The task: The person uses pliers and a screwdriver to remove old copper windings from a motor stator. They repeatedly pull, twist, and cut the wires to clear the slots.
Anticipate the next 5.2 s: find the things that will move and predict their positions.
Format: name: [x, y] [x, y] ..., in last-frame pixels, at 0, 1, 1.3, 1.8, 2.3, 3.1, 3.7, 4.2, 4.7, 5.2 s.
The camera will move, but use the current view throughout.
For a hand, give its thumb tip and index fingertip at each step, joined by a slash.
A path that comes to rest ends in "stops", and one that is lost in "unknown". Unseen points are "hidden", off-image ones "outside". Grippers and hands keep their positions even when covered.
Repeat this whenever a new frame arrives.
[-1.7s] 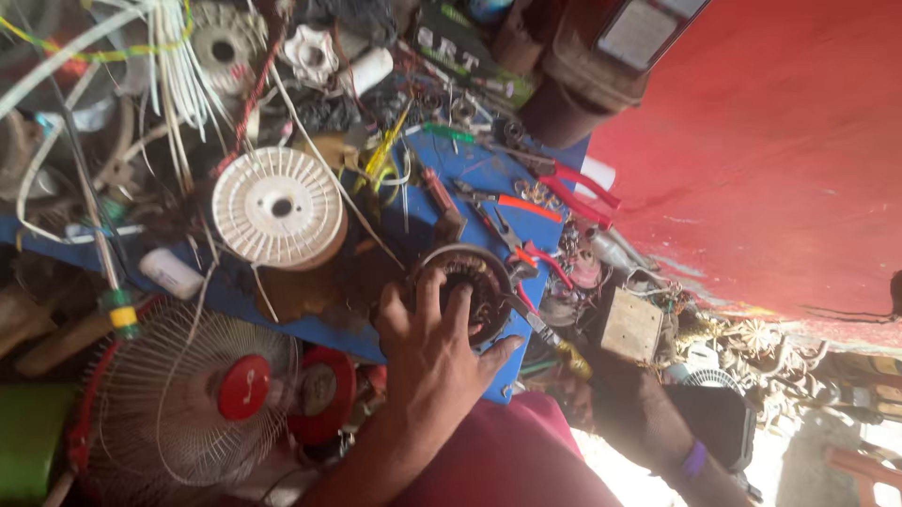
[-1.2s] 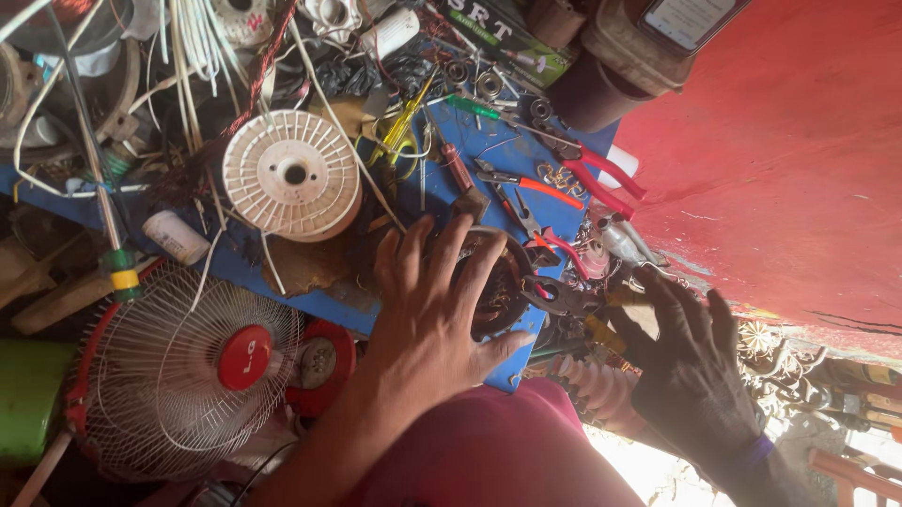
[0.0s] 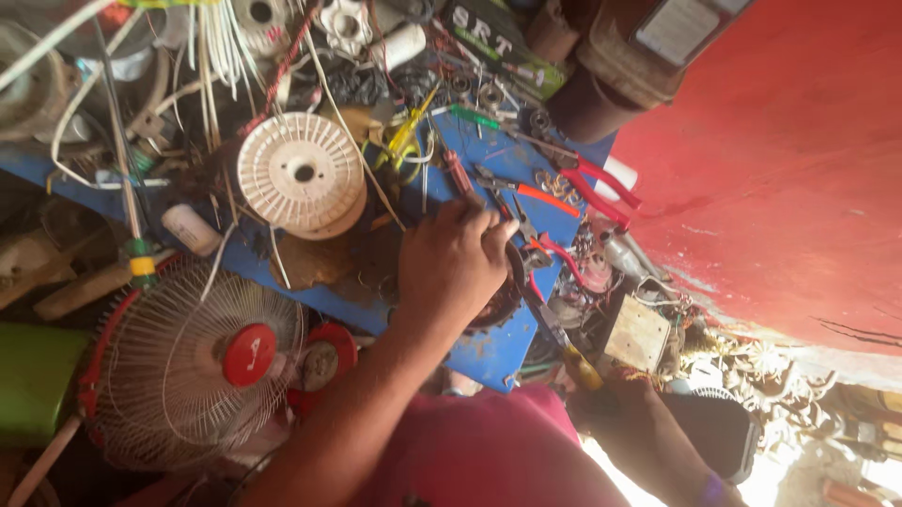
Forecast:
pliers with yellow-taped handles: [578, 365] [591, 339] [584, 342] [575, 355] [574, 355] [585, 382] [567, 384] stops
left hand: [509, 223]/[489, 220] [482, 285]/[485, 277] [493, 300]/[504, 283] [497, 290]/[494, 274] [488, 283]/[483, 275] [478, 293]/[486, 286] [476, 296]/[469, 289] [485, 270]/[482, 265] [434, 296]/[456, 263] [459, 304]/[464, 309]
right hand: [582, 399]/[585, 403] [627, 383]/[613, 331] [607, 397]/[626, 332] [617, 395]/[629, 369] [558, 389]/[555, 385] [592, 440]/[568, 395] [595, 446]/[573, 393] [578, 442]/[568, 409] [571, 448]/[566, 433] [580, 451]/[574, 437]

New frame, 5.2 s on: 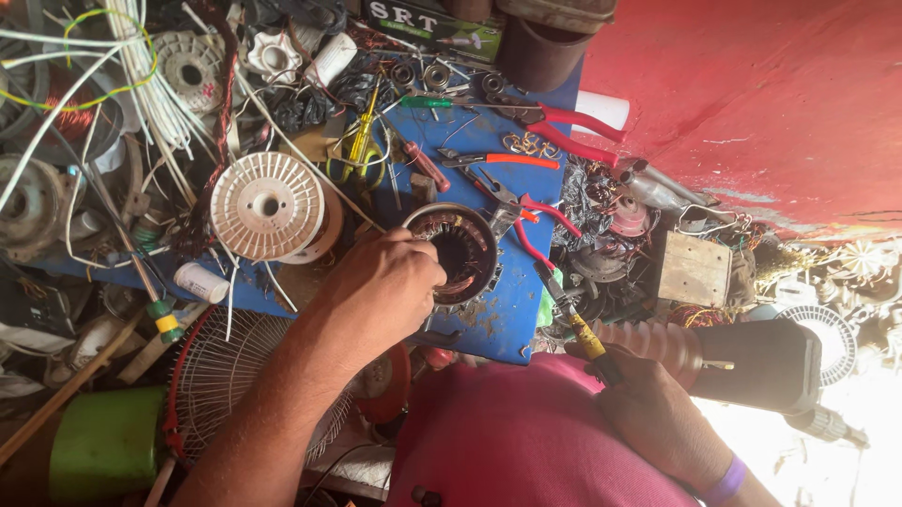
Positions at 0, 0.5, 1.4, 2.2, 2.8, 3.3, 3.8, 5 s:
pliers with yellow-taped handles: [586, 337] [569, 306] [526, 195] stops
left hand: [423, 288]/[430, 291] [446, 312]/[441, 272] [441, 311]/[441, 266] [449, 310]/[448, 270] [442, 322]/[434, 299] [416, 302]/[423, 282] [417, 294]/[414, 287] [475, 334]/[476, 324]
right hand: [606, 402]/[599, 390] [580, 353]/[582, 338] [491, 302]/[466, 258] [492, 309]/[467, 271] [497, 293]/[500, 288] [496, 292]/[502, 288] [497, 296]/[503, 292] [495, 306]/[501, 298]

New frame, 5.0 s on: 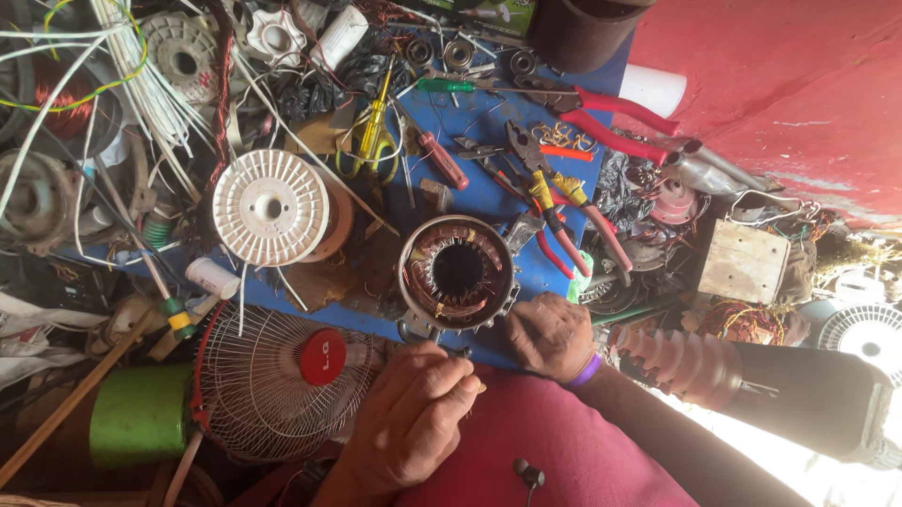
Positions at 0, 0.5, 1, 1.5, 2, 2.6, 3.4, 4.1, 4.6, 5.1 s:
left hand: [475, 381]/[473, 381] [507, 423]/[507, 394] [477, 407]/[468, 387] [485, 355]/[474, 342] [391, 323]/[385, 302] [343, 322]/[358, 287] [353, 276]/[372, 287] [368, 286]/[383, 273] [352, 280]/[379, 268] [455, 254]/[467, 224]
right hand: [510, 318]/[516, 312] [509, 319]/[515, 309] [510, 320]/[513, 311] [503, 323]/[506, 314] [485, 312]/[473, 271] [487, 290]/[483, 277] [485, 332]/[478, 289] [488, 284]/[490, 269] [481, 263]/[477, 251] [472, 286]/[496, 265]

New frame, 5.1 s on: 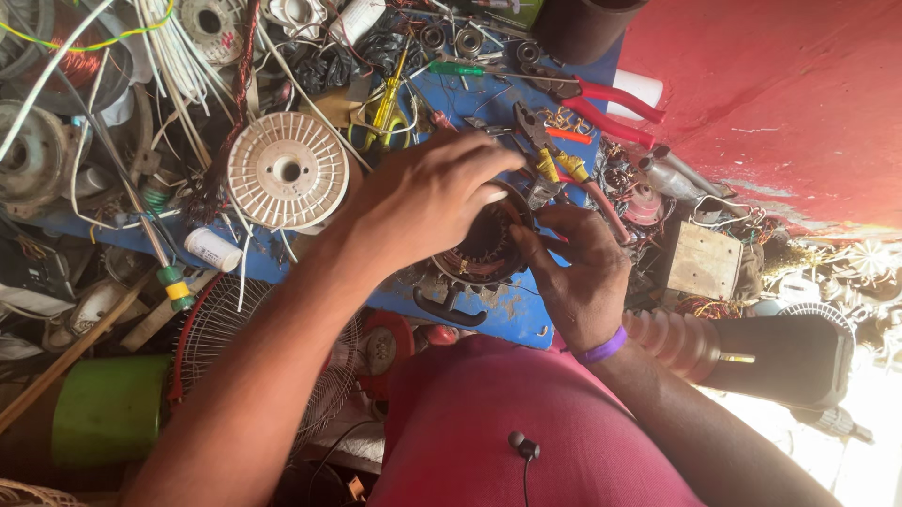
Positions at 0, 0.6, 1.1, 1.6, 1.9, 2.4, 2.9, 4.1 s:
motor stator with copper windings: [476, 234] [479, 230] [482, 230] [480, 235] [479, 225] [479, 225] [498, 216] [471, 241]
left hand: [507, 193]/[519, 163] [513, 193]/[526, 181] [508, 187]/[516, 185] [471, 189]/[515, 194] [473, 177]/[507, 160] [476, 111]/[483, 147] [462, 194]/[460, 194] [411, 232]/[400, 199]
right hand: [514, 231]/[536, 212] [531, 240]/[528, 204] [528, 223]/[534, 201] [531, 233]/[527, 198] [529, 246]/[533, 199] [542, 255]/[535, 229] [569, 242]/[539, 212] [520, 203]/[483, 187]

